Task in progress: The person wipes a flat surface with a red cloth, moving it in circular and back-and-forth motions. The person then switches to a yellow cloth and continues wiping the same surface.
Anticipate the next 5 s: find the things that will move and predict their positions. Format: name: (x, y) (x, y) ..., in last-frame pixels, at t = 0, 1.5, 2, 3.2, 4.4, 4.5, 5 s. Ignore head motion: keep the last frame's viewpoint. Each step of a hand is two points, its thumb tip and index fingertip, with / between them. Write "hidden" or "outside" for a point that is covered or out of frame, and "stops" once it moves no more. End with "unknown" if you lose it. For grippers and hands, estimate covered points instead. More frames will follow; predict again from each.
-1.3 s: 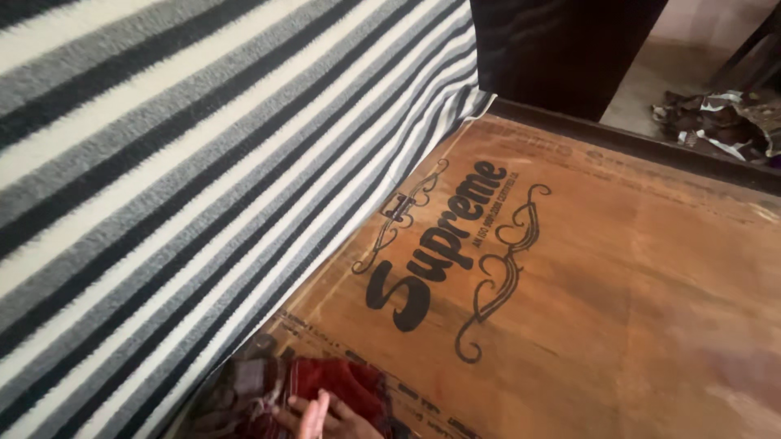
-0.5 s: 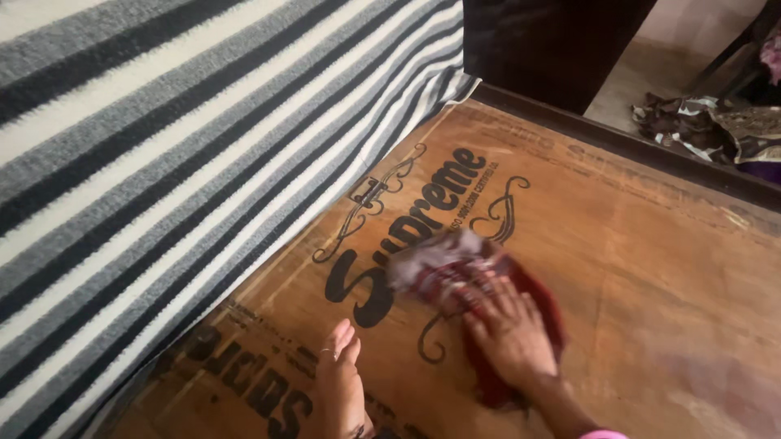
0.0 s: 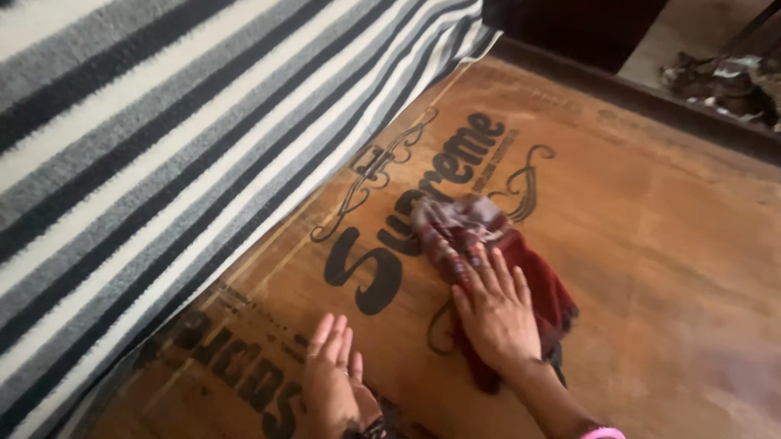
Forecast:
red cloth with grey striped border: (494, 274) (468, 254) (743, 367) (396, 379) (515, 359) (486, 377) (395, 371)
left hand: (334, 336)/(328, 316) (317, 339)/(325, 319) (363, 349)/(372, 327) (307, 335)/(312, 313) (322, 337)/(330, 316) (322, 338)/(331, 315) (309, 334)/(308, 312)
right hand: (455, 294)/(466, 259) (461, 271)/(461, 236) (718, 386)/(738, 352) outside/(356, 409) (480, 403)/(482, 350) (450, 437)/(450, 383) outside/(356, 405)

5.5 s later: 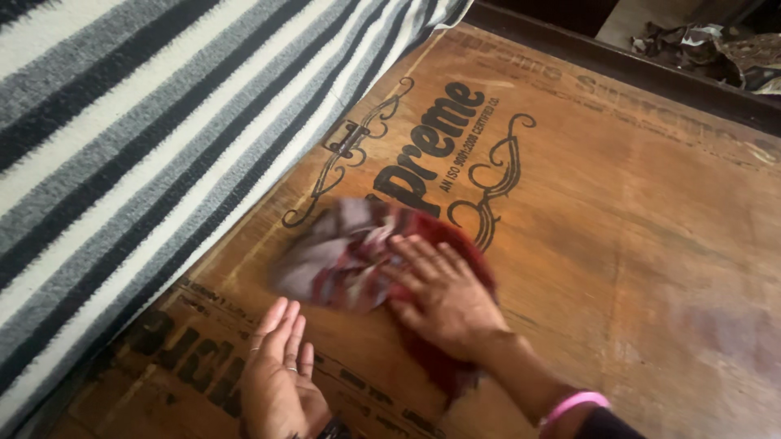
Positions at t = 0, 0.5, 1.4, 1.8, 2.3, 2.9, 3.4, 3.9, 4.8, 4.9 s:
red cloth with grey striped border: (397, 268) (590, 273) (440, 310) (342, 259) (395, 155) (513, 203) (404, 281) (543, 272) (520, 225) (479, 214)
left hand: (281, 324)/(280, 303) (371, 324)/(341, 295) (378, 323)/(356, 300) (331, 297)/(300, 290) (353, 303)/(313, 303) (388, 302)/(340, 286) (384, 322)/(337, 296) (394, 324)/(343, 291) (432, 274)/(402, 235) (430, 262)/(401, 227)
right hand: (395, 304)/(378, 258) (576, 295)/(583, 252) (424, 362)/(413, 337) (347, 313)/(317, 282) (388, 170)/(378, 150) (484, 223)/(499, 191) (393, 326)/(384, 303) (543, 317)/(540, 265) (480, 252)/(485, 208) (452, 246)/(449, 203)

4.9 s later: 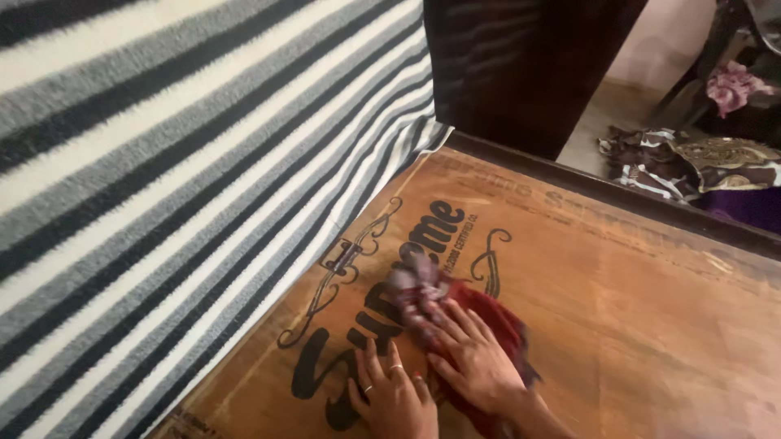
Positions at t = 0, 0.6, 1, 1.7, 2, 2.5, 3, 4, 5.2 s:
red cloth with grey striped border: (458, 323) (403, 239) (455, 214) (595, 275) (546, 325) (469, 419) outside outside outside
left hand: (417, 370)/(390, 336) (424, 340)/(391, 310) (418, 336)/(387, 313) (421, 336)/(395, 308) (425, 352)/(402, 319) outside/(393, 405) outside outside outside
right hand: (436, 354)/(431, 313) (390, 247)/(385, 228) (446, 217)/(448, 202) (574, 283)/(585, 264) (519, 342)/(530, 312) outside/(446, 405) outside outside outside

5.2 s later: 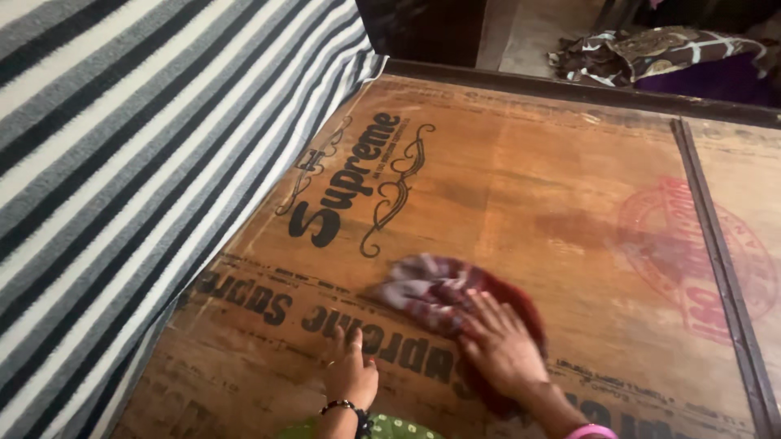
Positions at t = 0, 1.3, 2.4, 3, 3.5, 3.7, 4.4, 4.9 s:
red cloth with grey striped border: (466, 315) (413, 359) (446, 280) (518, 307) (475, 341) (440, 349) (431, 355) (429, 356)
left hand: (368, 360)/(355, 330) (355, 337)/(337, 315) (338, 335)/(321, 317) (349, 336)/(336, 319) (372, 337)/(369, 326) (373, 335)/(377, 335) (359, 311)/(374, 306) (364, 327)/(365, 314)
right hand: (463, 340)/(458, 306) (391, 414)/(385, 371) (441, 300)/(436, 272) (499, 327)/(511, 292) (448, 365)/(452, 338) (430, 365)/(427, 351) (475, 300)/(441, 306) (475, 333)/(465, 323)

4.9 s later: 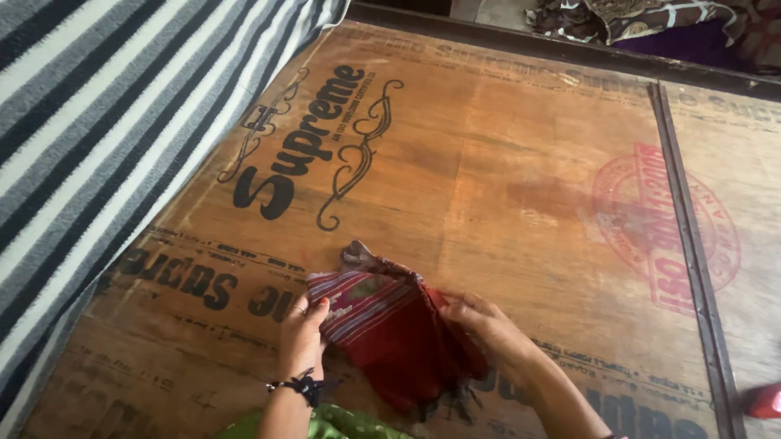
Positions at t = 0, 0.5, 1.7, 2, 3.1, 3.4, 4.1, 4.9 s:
red cloth with grey striped border: (397, 332) (403, 328) (406, 305) (453, 260) (417, 250) (426, 248) (484, 285) (433, 322)
left hand: (326, 301)/(327, 286) (329, 308)/(329, 298) (333, 309)/(329, 283) (362, 216)/(365, 201) (309, 307)/(307, 294) (309, 308)/(307, 295) (359, 323)/(341, 287) (356, 313)/(350, 275)
right hand: (446, 308)/(435, 295) (460, 309)/(454, 286) (441, 342)/(436, 329) (531, 222)/(534, 213) (374, 288)/(364, 254) (382, 267)/(386, 224) (437, 294)/(452, 255) (372, 365)/(373, 317)

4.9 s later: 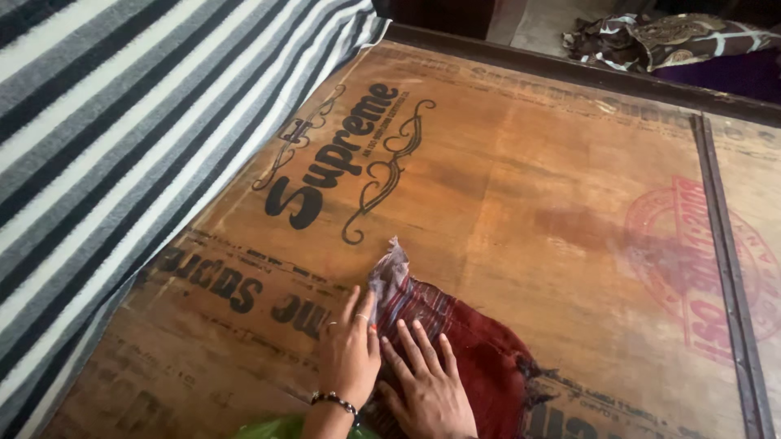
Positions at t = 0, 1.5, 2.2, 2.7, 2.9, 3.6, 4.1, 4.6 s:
red cloth with grey striped border: (449, 348) (437, 356) (438, 334) (419, 310) (412, 301) (376, 259) (365, 232) (398, 220)
left hand: (371, 331)/(368, 291) (406, 358)/(444, 315) (427, 353)/(429, 302) (401, 320)/(403, 273) (388, 300)/(387, 260) (356, 254)/(344, 221) (348, 226)/(335, 197) (357, 241)/(343, 211)
right hand: (384, 387)/(388, 336) (421, 365)/(417, 328) (416, 384)/(433, 326) (396, 346)/(410, 291) (386, 329)/(395, 275) (360, 281)/(355, 233) (351, 243)/(346, 206) (402, 224)/(399, 197)

